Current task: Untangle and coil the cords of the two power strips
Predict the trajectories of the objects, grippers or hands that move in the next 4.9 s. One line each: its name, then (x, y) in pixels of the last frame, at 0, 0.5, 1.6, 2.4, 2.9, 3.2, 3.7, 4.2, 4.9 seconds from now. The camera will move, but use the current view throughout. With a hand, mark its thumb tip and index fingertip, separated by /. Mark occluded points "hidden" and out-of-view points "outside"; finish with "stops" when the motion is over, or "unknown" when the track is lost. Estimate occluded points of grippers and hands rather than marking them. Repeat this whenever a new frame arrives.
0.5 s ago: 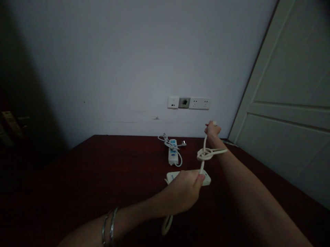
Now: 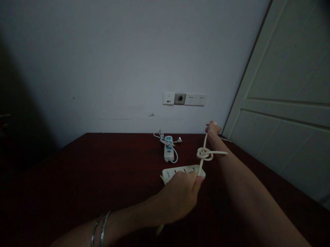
cream power strip with cord: (184, 172) (183, 175) (186, 183) (186, 176) (178, 164) (157, 122) (162, 173) (158, 130) (168, 146)
left hand: (202, 177)/(198, 192) (169, 137)/(168, 149) (188, 182)/(186, 185) (180, 182)/(178, 168) (169, 170)/(167, 160) (144, 134)/(149, 125) (143, 179)/(150, 166) (153, 138)/(150, 136) (144, 162)/(163, 155)

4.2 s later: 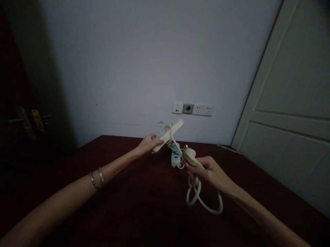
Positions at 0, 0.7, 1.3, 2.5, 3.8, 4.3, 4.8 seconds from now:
cream power strip with cord: (168, 134) (176, 149) (180, 173) (182, 180) (178, 196) (178, 188) (177, 184)
left hand: (163, 142)/(160, 141) (157, 160)/(172, 156) (166, 177)/(169, 165) (170, 186)/(172, 172) (163, 184)/(174, 182) (164, 184)/(173, 178) (164, 186)/(173, 175)
right hand: (185, 165)/(194, 178) (188, 159)/(188, 166) (209, 128)/(203, 138) (193, 113)/(192, 128) (193, 113)/(190, 120) (184, 130)/(179, 134) (188, 169)/(183, 164)

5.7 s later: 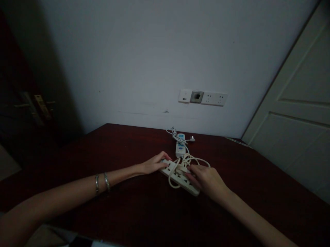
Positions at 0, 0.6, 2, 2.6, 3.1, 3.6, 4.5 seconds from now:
cream power strip with cord: (178, 176) (176, 176) (182, 183) (181, 182) (180, 179) (180, 175) (180, 174)
left hand: (169, 166)/(170, 161) (173, 176)/(177, 167) (186, 171)/(184, 155) (186, 171)/(185, 147) (186, 166)/(180, 152) (187, 162)/(177, 152) (175, 159)/(177, 151)
right hand: (188, 173)/(189, 173) (177, 171)/(178, 170) (169, 145)/(174, 149) (185, 112)/(187, 115) (225, 105)/(223, 107) (212, 122)/(208, 120) (174, 155)/(179, 153)

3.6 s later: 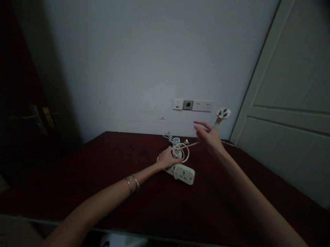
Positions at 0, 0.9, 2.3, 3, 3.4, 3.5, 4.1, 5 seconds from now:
left hand: (182, 160)/(174, 153) (172, 159)/(174, 152) (168, 148)/(172, 147) (166, 148)/(168, 149) (167, 148)/(169, 148) (166, 148)/(169, 148) (167, 153)/(172, 150) (170, 149)/(171, 150)
right hand: (198, 124)/(196, 123) (171, 156)/(176, 154) (180, 157)/(178, 156) (174, 153)/(177, 154) (178, 153)/(174, 151) (179, 153)/(175, 149) (183, 147)/(182, 147) (178, 147)/(180, 149)

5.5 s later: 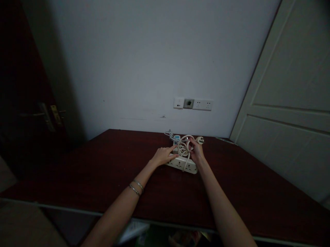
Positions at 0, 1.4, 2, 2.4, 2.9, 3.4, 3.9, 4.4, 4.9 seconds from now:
cream power strip with cord: (179, 164) (176, 173) (160, 145) (159, 141) (159, 139) (153, 141) (149, 143) stops
left hand: (178, 155)/(177, 146) (174, 154)/(165, 163) (157, 137)/(153, 144) (156, 135)/(155, 143) (152, 135)/(152, 142) (146, 137)/(144, 143) (143, 138)/(140, 144) unknown
right hand: (189, 138)/(189, 141) (216, 124)/(212, 124) (174, 134)/(174, 135) (170, 141)/(164, 136) (174, 144)/(171, 135) (164, 145)/(163, 139) (161, 149)/(158, 142) (160, 153)/(160, 143) (176, 150)/(172, 146)

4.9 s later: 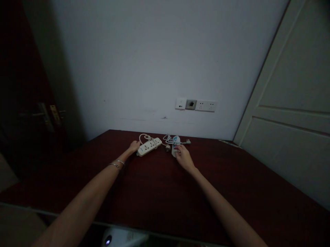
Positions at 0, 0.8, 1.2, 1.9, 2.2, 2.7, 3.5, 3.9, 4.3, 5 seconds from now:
white and blue power strip with cord: (176, 145) (176, 145) (176, 145) (176, 145) (176, 145) (176, 145) (176, 147) (179, 140) (188, 122) (182, 131)
left hand: (142, 141)/(140, 141) (138, 144)/(136, 144) (138, 145)/(137, 144) (136, 143)/(135, 143) (131, 139)/(135, 142) (164, 137)/(162, 136) (172, 139)/(172, 140) (169, 133)/(171, 134) (166, 124)/(170, 130) (165, 122)/(169, 121)
right hand: (178, 153)/(173, 149) (198, 160)/(194, 160) (198, 160)/(194, 160) (197, 159)/(194, 157) (194, 150)/(193, 146) (183, 140)/(183, 141) (175, 141)/(178, 140) (177, 137)/(179, 133) (191, 120)/(190, 117) (186, 127)/(180, 123)

